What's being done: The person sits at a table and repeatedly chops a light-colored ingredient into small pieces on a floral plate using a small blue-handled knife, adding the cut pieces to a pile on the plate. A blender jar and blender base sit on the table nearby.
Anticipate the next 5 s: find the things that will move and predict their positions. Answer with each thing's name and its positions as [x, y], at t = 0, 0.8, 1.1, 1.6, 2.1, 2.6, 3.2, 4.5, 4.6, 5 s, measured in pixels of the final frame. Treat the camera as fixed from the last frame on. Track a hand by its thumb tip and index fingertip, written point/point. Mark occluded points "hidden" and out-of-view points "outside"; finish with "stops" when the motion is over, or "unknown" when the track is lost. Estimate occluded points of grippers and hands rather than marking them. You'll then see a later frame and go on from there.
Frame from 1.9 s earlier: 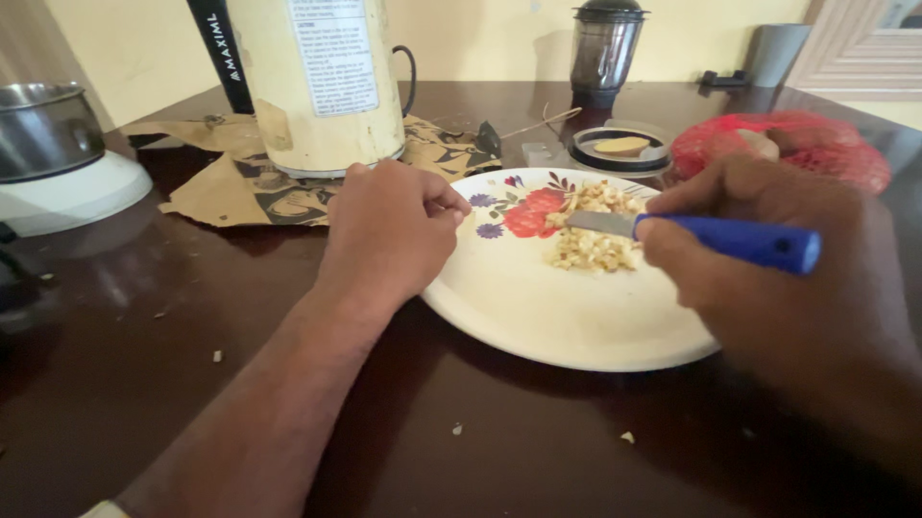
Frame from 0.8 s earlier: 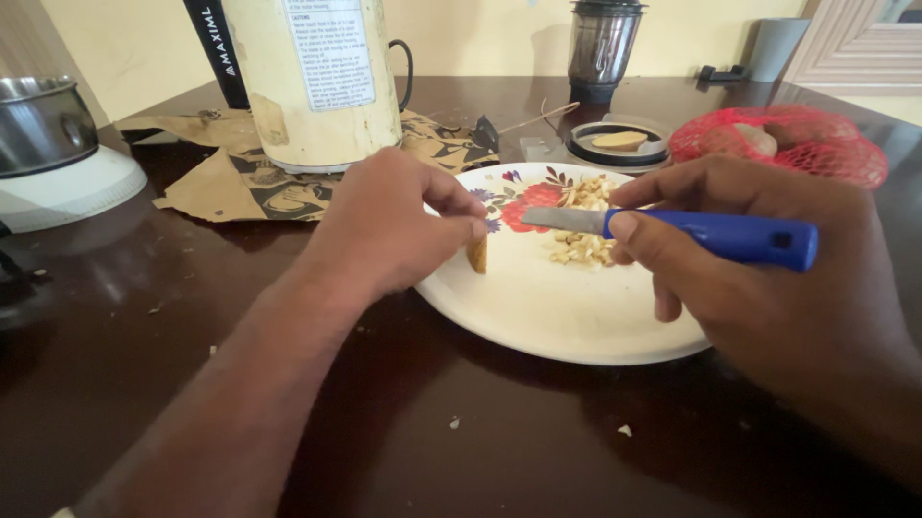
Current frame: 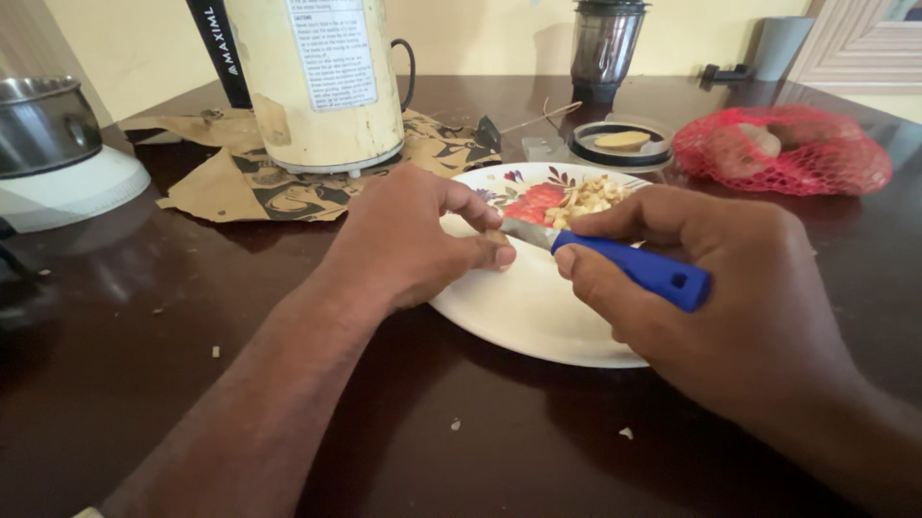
small blue-handled knife: [598, 255] [602, 276] [645, 337] [631, 238] [617, 238] [594, 244] [583, 264] [593, 278] [592, 279] [592, 287]
piece of ginger: [497, 248] [507, 254] [510, 250] [500, 250] [508, 256] [510, 260] [507, 262] [516, 269] [516, 269] hidden
left hand: [510, 261]/[490, 230] [514, 267]/[488, 247] [513, 255]/[490, 243] [497, 254]/[482, 239] [508, 259]/[493, 235] [509, 263]/[491, 235] [489, 248]/[488, 235] [495, 245]/[483, 248] stops
right hand: [580, 266]/[589, 256] [586, 298]/[591, 263] [619, 337]/[629, 313] [607, 246]/[608, 225] [591, 252]/[592, 242] [571, 261]/[572, 249] [565, 286]/[570, 256] [570, 296]/[574, 264] [568, 297]/[576, 265] [563, 306]/[572, 275]

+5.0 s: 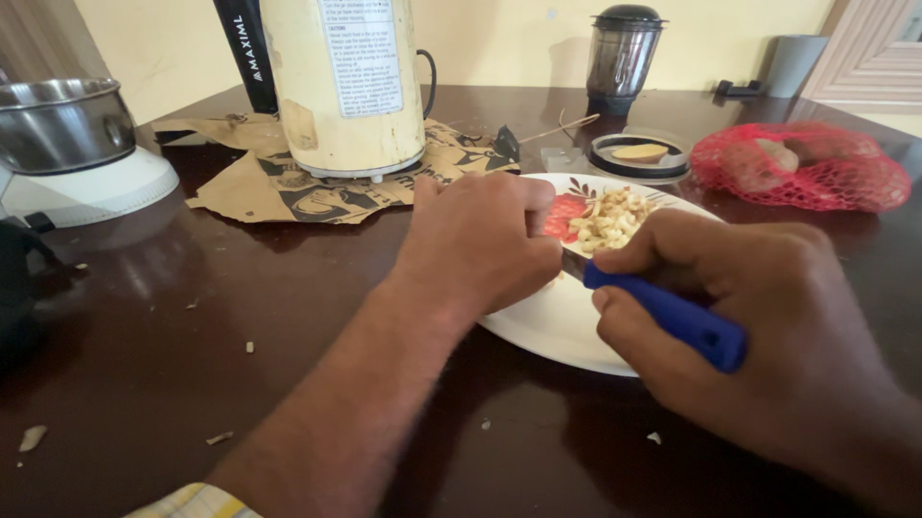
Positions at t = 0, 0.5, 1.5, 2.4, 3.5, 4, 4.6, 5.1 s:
small blue-handled knife: [637, 295] [653, 309] [656, 320] [667, 326] [670, 325] [694, 358] [757, 307] [653, 270]
piece of ginger: hidden hidden [544, 278] [552, 277] [552, 276] [555, 274] [573, 266] [573, 266]
left hand: [532, 249]/[521, 253] [531, 246]/[522, 250] [559, 238]/[527, 254] [526, 246]/[533, 251] [519, 256]/[532, 250] [527, 257]/[541, 250] [485, 234]/[513, 218] [501, 256]/[509, 220]
right hand: [608, 313]/[616, 282] [625, 326]/[624, 295] [626, 335]/[628, 309] [645, 340]/[645, 305] [648, 341]/[643, 320] [671, 338]/[670, 306] [731, 318]/[734, 288] [631, 278]/[627, 264]

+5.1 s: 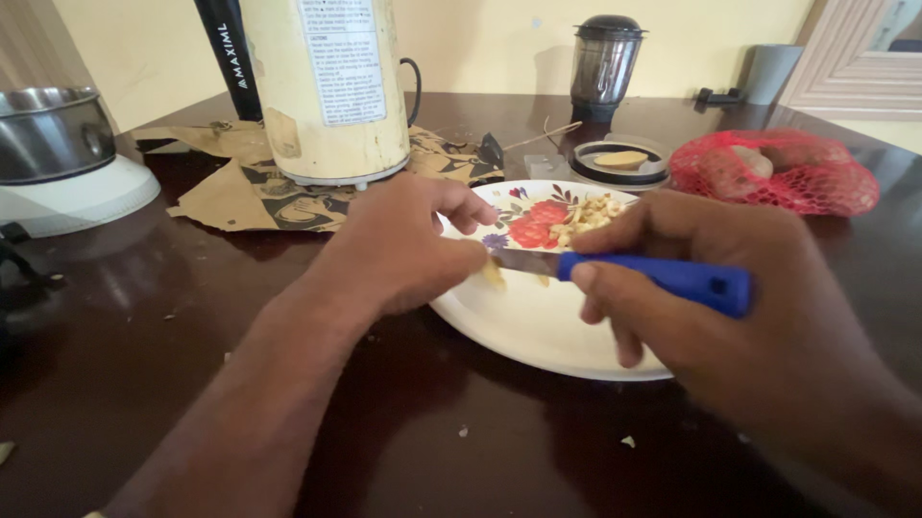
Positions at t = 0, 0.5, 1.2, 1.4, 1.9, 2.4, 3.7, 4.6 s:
small blue-handled knife: [617, 272] [719, 220] [671, 257] [674, 255] [671, 254] [673, 252] [643, 282] [690, 301]
left hand: [471, 260]/[480, 225] [487, 230]/[491, 217] [535, 257]/[530, 238] [524, 262]/[519, 255] [536, 261]/[524, 259] [547, 252]/[546, 228] [517, 247]/[521, 258] [518, 256]/[523, 245]
right hand: [594, 281]/[592, 267] [707, 216]/[689, 218] [647, 265]/[635, 240] [655, 264]/[644, 245] [647, 260]/[642, 248] [651, 249]/[645, 240] [620, 291]/[624, 277] [667, 306]/[668, 282]

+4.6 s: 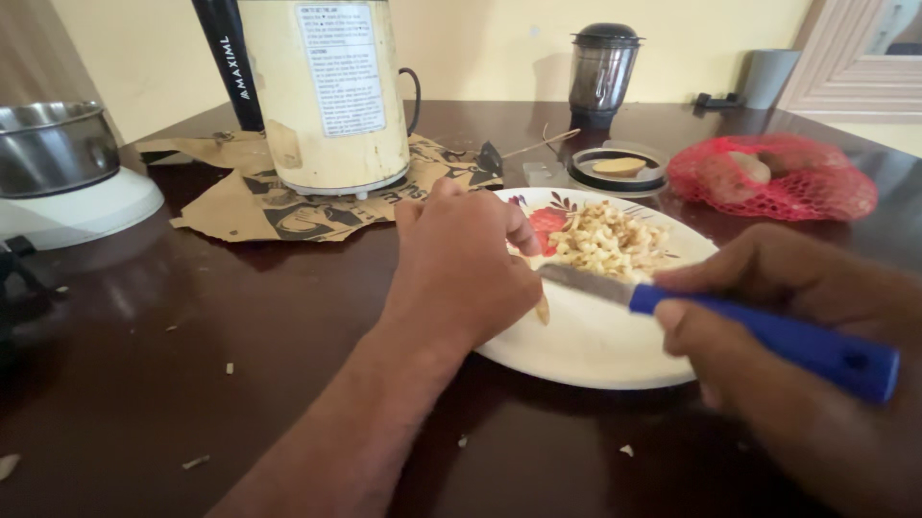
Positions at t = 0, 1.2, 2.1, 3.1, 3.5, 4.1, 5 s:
small blue-handled knife: [699, 317] [661, 262] [673, 290] [667, 317] [664, 295] [673, 308] [674, 309]
piece of ginger: [540, 304] hidden [546, 271] stops
left hand: [527, 272]/[532, 261] [545, 270]/[537, 268] [529, 264]/[534, 271] [522, 259]/[519, 267] [523, 264]/[522, 270] [521, 264]/[512, 271] [517, 263]/[514, 272]
right hand: [677, 322]/[676, 297] [629, 272]/[633, 254] [644, 296]/[646, 277] [633, 329]/[633, 316] [630, 296]/[629, 279] [642, 306]/[648, 292] [645, 304]/[649, 291]

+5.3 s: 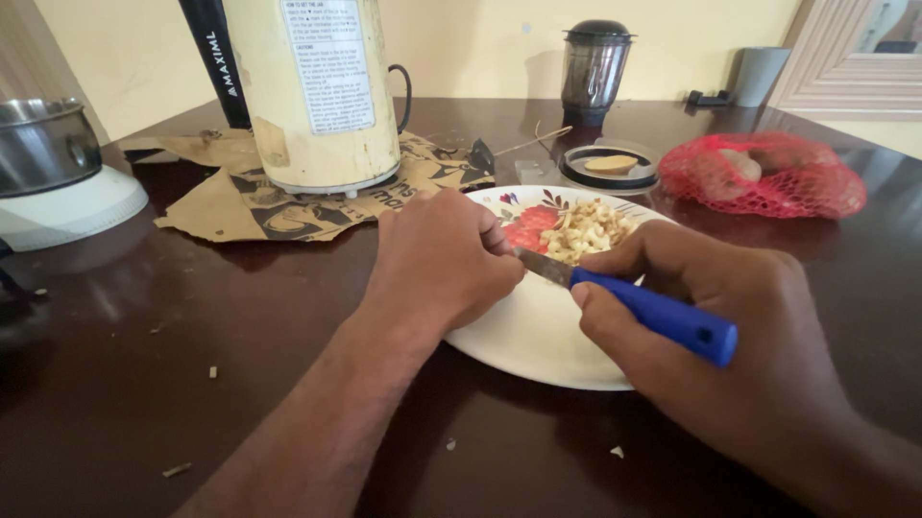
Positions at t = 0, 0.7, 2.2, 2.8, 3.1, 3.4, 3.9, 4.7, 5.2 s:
small blue-handled knife: [617, 294] [613, 294] [663, 276] [623, 274] [661, 289] [676, 280] [657, 286] [635, 288] [631, 307]
thin ginger slice: hidden hidden hidden [466, 259] [467, 263] [469, 267] [486, 266] [514, 265] hidden
left hand: [504, 264]/[495, 271] [503, 267]/[492, 267] [473, 248]/[481, 247] [460, 262]/[473, 243] [463, 264]/[466, 246] [446, 265]/[459, 245] [485, 273]/[493, 266] [508, 274]/[501, 274] [501, 268]/[495, 275]
right hand: [594, 306]/[598, 284] [590, 302]/[595, 282] [634, 277]/[642, 259] [603, 290]/[600, 262] [627, 293]/[632, 274] [643, 277]/[646, 264] [625, 289]/[626, 271] [599, 294]/[605, 276] [596, 316]/[595, 298]

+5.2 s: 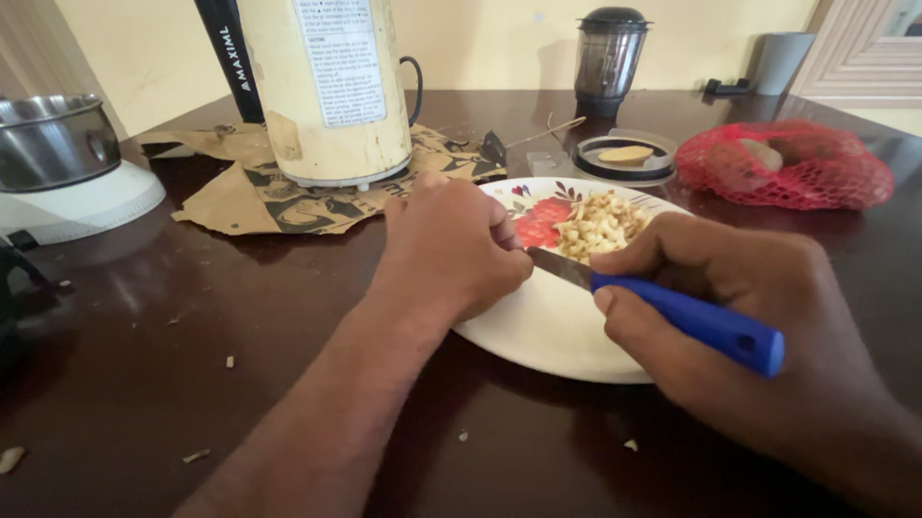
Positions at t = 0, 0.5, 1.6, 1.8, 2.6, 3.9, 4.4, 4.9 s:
small blue-handled knife: [645, 296] [654, 314] [663, 290] [641, 282] [635, 302] [642, 294] [656, 289] [651, 283]
right hand: [609, 305]/[609, 287] [615, 317]/[616, 298] [635, 289]/[635, 262] [611, 289]/[606, 261] [604, 310]/[608, 288] [610, 299]/[610, 281] [630, 294]/[626, 270] [623, 287]/[618, 260]

